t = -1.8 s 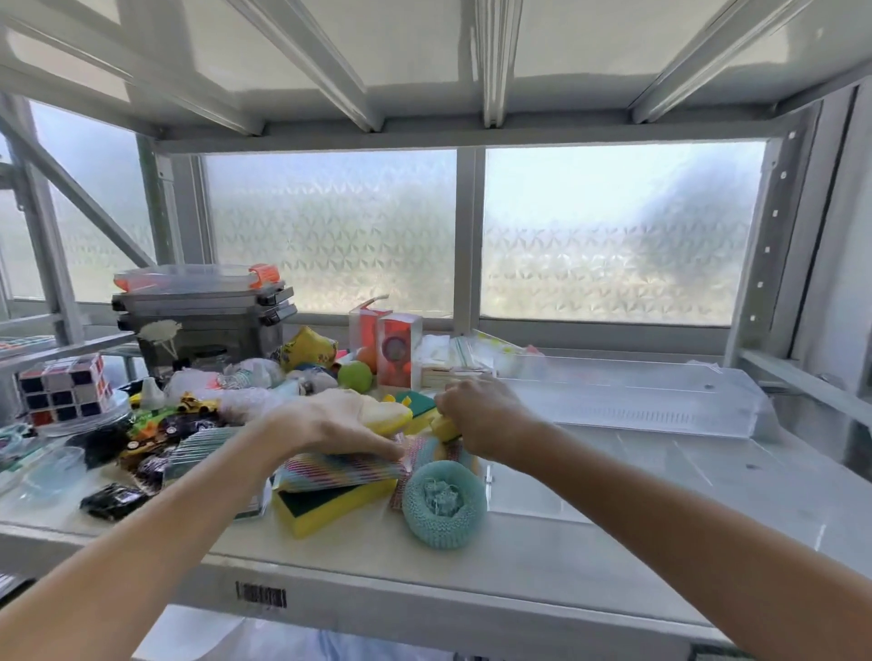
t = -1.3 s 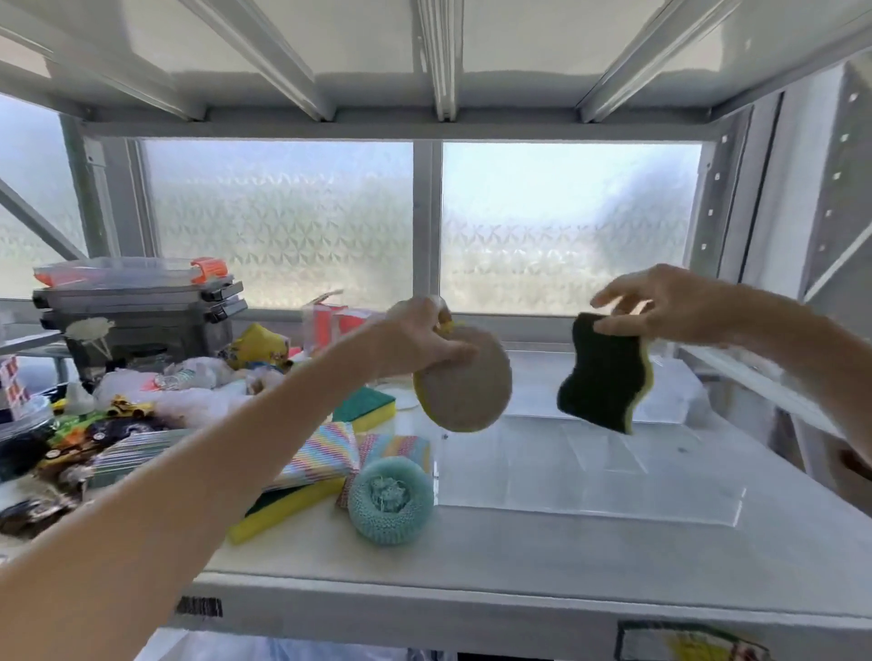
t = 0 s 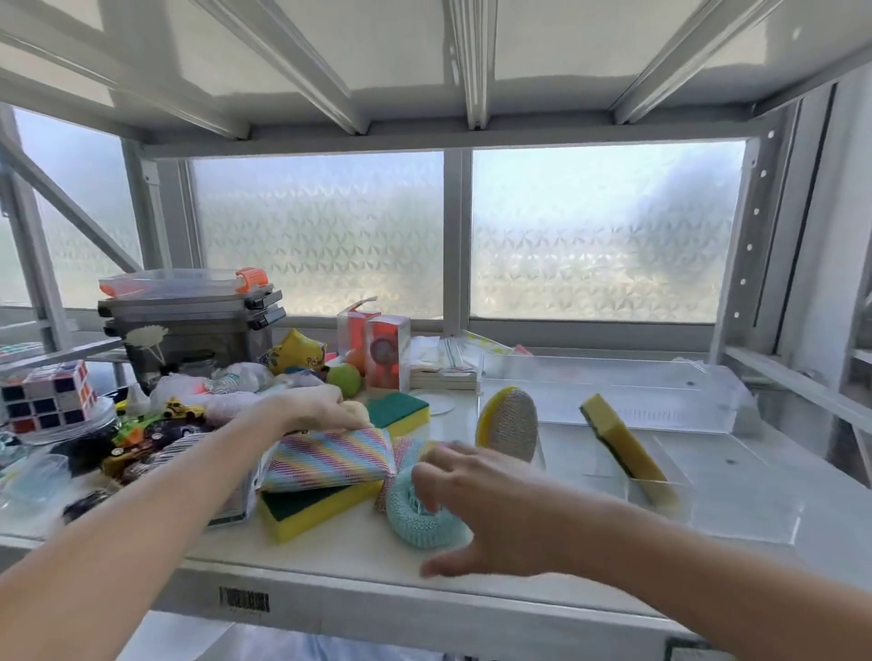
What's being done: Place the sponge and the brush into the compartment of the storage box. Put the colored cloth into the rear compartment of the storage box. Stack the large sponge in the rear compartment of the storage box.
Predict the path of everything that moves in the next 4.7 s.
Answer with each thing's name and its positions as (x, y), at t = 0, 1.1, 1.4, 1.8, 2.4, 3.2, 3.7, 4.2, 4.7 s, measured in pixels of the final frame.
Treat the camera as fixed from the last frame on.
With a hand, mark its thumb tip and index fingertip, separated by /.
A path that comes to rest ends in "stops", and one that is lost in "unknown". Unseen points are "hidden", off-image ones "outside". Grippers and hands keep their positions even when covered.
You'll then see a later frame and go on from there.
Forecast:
round teal mesh scourer: (416, 510) (720, 458) stops
round beige sponge: (353, 413) (558, 442) (593, 479) (578, 465) stops
rainbow striped cloth pad: (328, 459) (328, 459) (328, 459) (328, 459) (399, 264) (526, 390) stops
rainbow striped cloth pad: (407, 457) (407, 457) (407, 457) (407, 457) (489, 306) (607, 326) (580, 369) stops
rectangular green and yellow sponge: (320, 506) (320, 506) (320, 506) (320, 506) (320, 506) (320, 506) (318, 502) (378, 322) (617, 361)
rectangular green and yellow sponge: (395, 414) (395, 414) (395, 414) (395, 414) (395, 414) (395, 414) (383, 409) (481, 295) (678, 365)
left hand: (368, 425)/(337, 419) (585, 471)/(569, 429) (630, 452)/(584, 420) (357, 481)/(359, 428) (400, 287)/(389, 286) (520, 346)/(525, 334) (358, 490)/(328, 459) (397, 331)/(391, 303) (592, 375)/(618, 345)
right hand: (420, 560)/(424, 492) (700, 433)/(712, 426) (694, 429)/(708, 424) (429, 474)/(420, 432) (512, 281)/(502, 290) (638, 303)/(628, 301) (418, 418)/(387, 381) (478, 321)/(474, 276) (678, 388)/(649, 358)

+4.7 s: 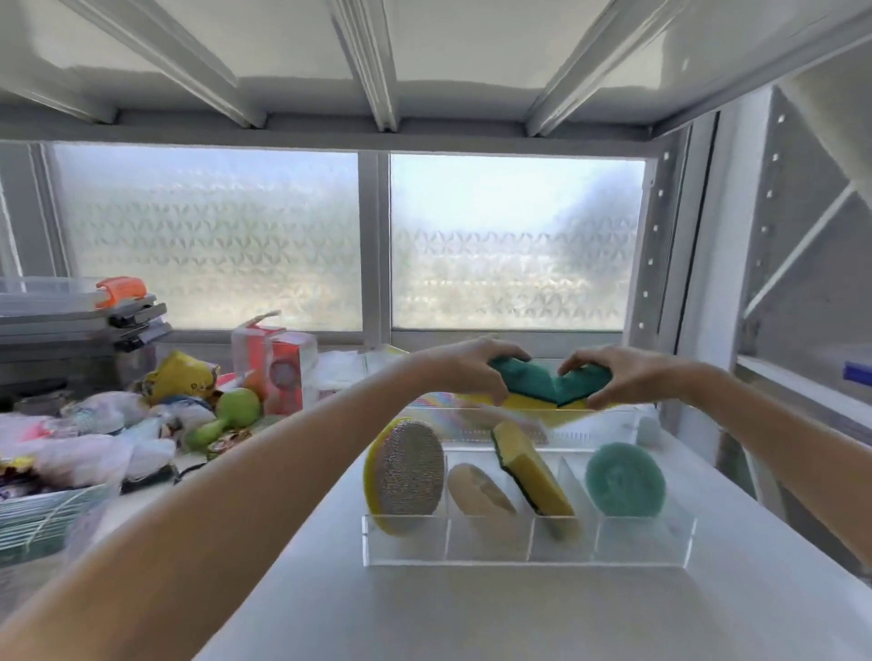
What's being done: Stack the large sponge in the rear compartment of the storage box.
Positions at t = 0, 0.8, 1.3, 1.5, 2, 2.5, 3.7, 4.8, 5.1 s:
round teal mesh scourer: (625, 481) (625, 481) (625, 481) (625, 481) (625, 481) (625, 481) (616, 507) stops
rainbow striped cloth pad: (493, 416) (493, 416) (493, 416) (493, 416) (493, 416) (493, 416) (493, 416) (493, 416) (453, 389)
rectangular green and yellow sponge: (526, 383) (555, 397) stops
rectangular green and yellow sponge: (583, 386) (578, 425) stops
left hand: (501, 399)/(529, 364) (436, 401)/(421, 380) (408, 449)/(405, 419) (399, 460)/(395, 435) (472, 441)/(450, 415) (491, 485)/(489, 439) (479, 496)/(486, 449) (471, 371)/(441, 400) (425, 382)/(416, 387)
right hand: (585, 407)/(558, 376) (558, 445)/(532, 400) (515, 462)/(509, 423) (510, 455)/(513, 425) (512, 456)/(511, 421) (564, 423)/(560, 391) (612, 510)/(582, 475) (488, 385)/(490, 368) (468, 403)/(464, 384)

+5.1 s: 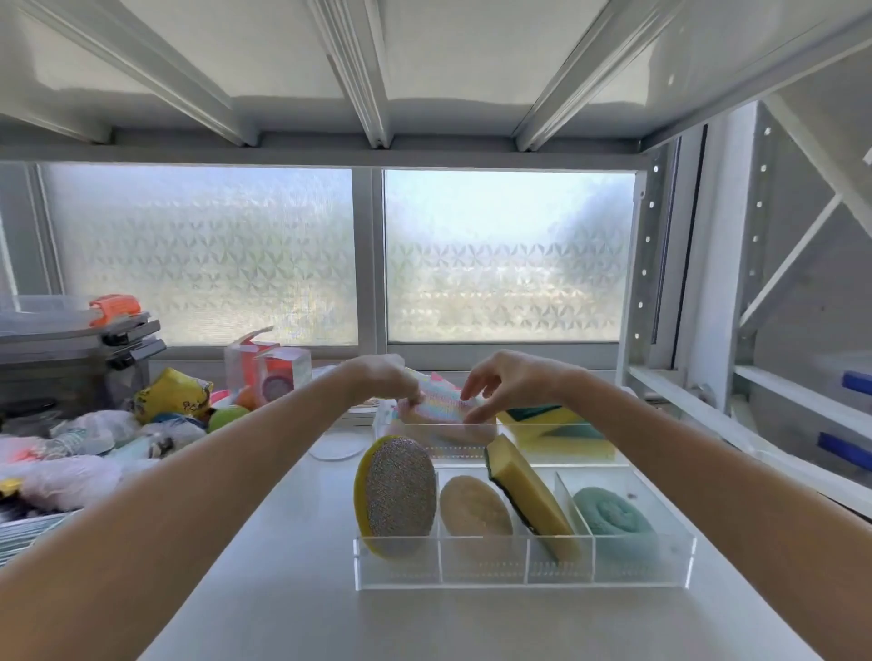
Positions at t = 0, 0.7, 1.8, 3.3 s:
rainbow striped cloth pad: (446, 405) (447, 407) (440, 421) (440, 421)
rectangular green and yellow sponge: (538, 414) (538, 414) (570, 402) (567, 413)
left hand: (418, 396)/(409, 402) (438, 420)/(436, 412) (525, 370)/(514, 407) (347, 480)/(365, 513)
right hand: (462, 418)/(458, 399) (459, 420)/(457, 408) (543, 409)/(527, 378) (651, 533)/(642, 501)

